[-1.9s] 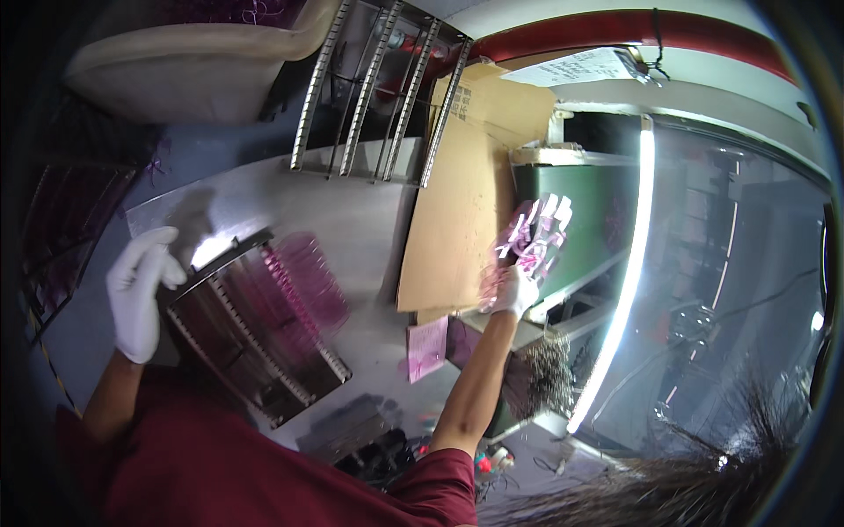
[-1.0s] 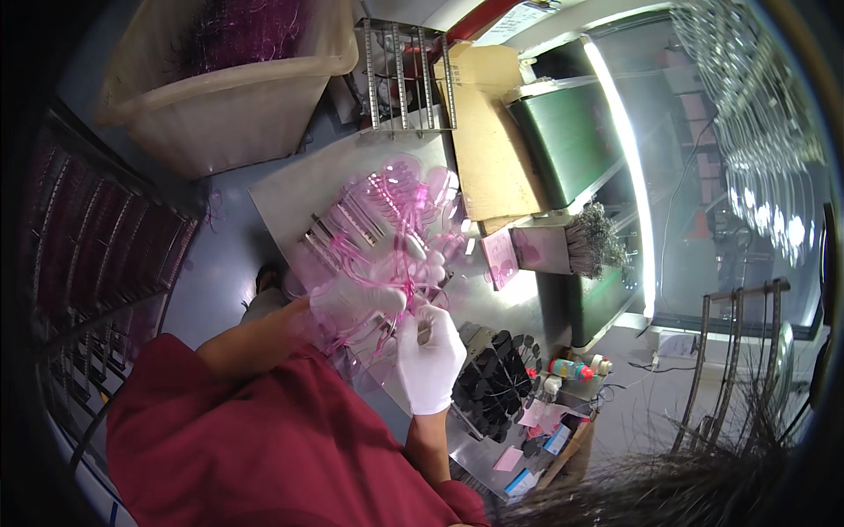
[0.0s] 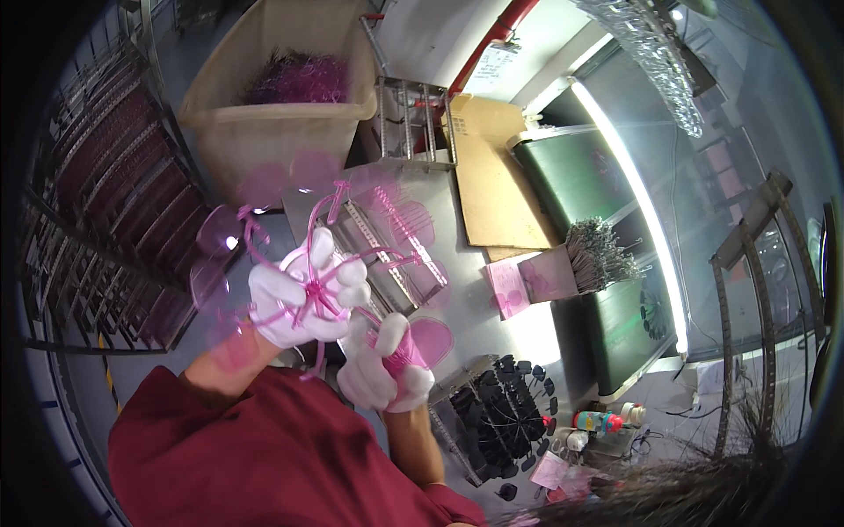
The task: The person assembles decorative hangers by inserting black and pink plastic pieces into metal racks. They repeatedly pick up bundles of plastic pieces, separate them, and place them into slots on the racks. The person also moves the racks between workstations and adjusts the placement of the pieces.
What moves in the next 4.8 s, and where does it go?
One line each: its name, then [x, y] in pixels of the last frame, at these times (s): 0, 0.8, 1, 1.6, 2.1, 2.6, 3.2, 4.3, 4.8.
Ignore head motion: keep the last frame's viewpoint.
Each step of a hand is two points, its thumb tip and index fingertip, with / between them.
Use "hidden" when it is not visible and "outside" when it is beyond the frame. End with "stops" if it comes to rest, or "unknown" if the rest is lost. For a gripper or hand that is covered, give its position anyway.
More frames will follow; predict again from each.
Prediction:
pink plastic lens sprue: [313, 289] [307, 233] [313, 226] [298, 278] [346, 229] hidden hidden hidden hidden
stack of pink lenses: [411, 348] [437, 212] [369, 266] [355, 325] [390, 365] [371, 328] [387, 243] [445, 257] [424, 240]
stack of pink lenses: hidden hidden hidden hidden hidden hidden hidden [388, 240] [340, 233]
left hand: [293, 312]/[306, 272] [286, 266]/[302, 271] [294, 250]/[312, 260] [319, 299]/[346, 323] [372, 237]/[334, 197] [334, 169]/[348, 89] [370, 277]/[404, 274] [392, 258]/[405, 260] [354, 243]/[358, 241]
right hand: [366, 385]/[361, 351] [409, 265]/[395, 228] [361, 306]/[343, 268] [371, 350]/[364, 299] [418, 355]/[391, 332] [350, 335]/[368, 309] [390, 275]/[396, 239] [424, 276]/[440, 257] [403, 257]/[421, 245]

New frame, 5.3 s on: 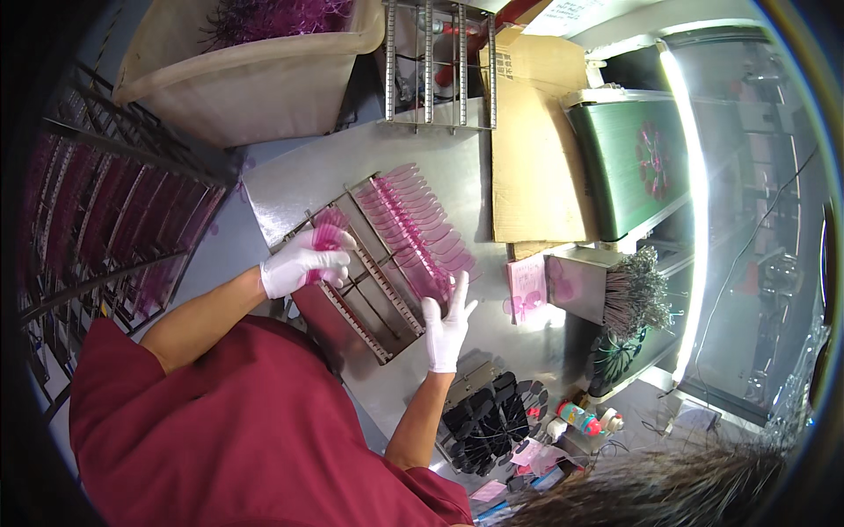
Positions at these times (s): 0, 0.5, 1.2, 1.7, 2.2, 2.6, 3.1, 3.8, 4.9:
stack of pink lenses: [327, 240] [376, 281] [458, 328] [447, 296] [461, 314] stops
slotted metal rack with pink lenses: [372, 270] [372, 270] [372, 270] [372, 270] [372, 270] [372, 270] [372, 270] [372, 270] [382, 309]
left hand: [346, 261]/[351, 247] [382, 308]/[392, 282] [440, 376]/[457, 279] [403, 288]/[442, 277] [416, 311]/[466, 302] [390, 259]/[440, 226] [499, 284]/[532, 256] [619, 333]/[622, 328] [330, 58]/[332, 63]
right hand: [420, 294]/[460, 269] [430, 293]/[455, 273] [382, 358]/[441, 319] [422, 301]/[446, 280] [439, 324]/[469, 300] [414, 305]/[441, 266] [410, 294]/[435, 260] [379, 335]/[384, 319] [391, 362]/[402, 384]

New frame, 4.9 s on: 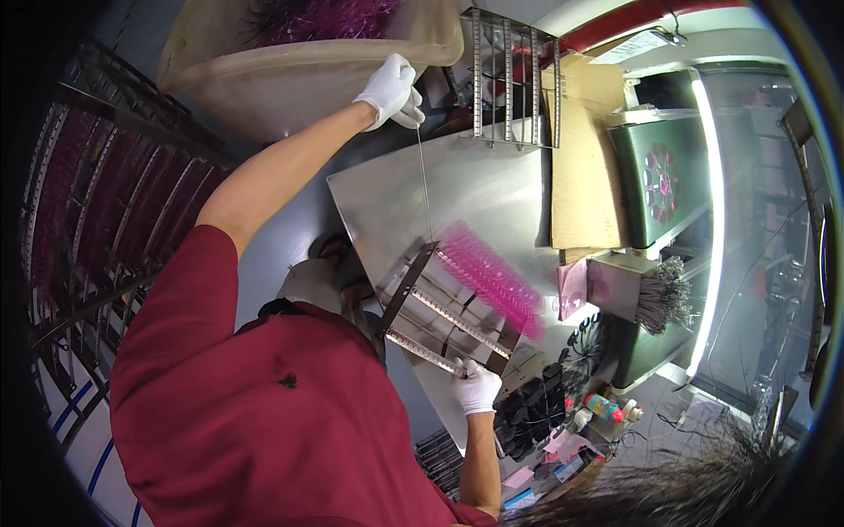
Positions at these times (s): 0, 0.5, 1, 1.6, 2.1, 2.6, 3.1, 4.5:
thin metal rod: [423, 178] [414, 184] [404, 191] [404, 218] [416, 220] [429, 214] [432, 220] hidden
left hand: [413, 70]/[411, 74] [395, 79]/[392, 81] [381, 103]/[375, 102] [370, 178]/[371, 181] [393, 181]/[392, 186] [404, 173]/[405, 172] [418, 186]/[414, 195] [482, 326]/[483, 326]
right hand: [456, 357]/[466, 377] [459, 358]/[470, 378] [463, 357]/[472, 378] [463, 364]/[473, 376] [457, 368]/[465, 371] [496, 316]/[508, 308] [510, 302]/[534, 280] [522, 424]/[522, 425]

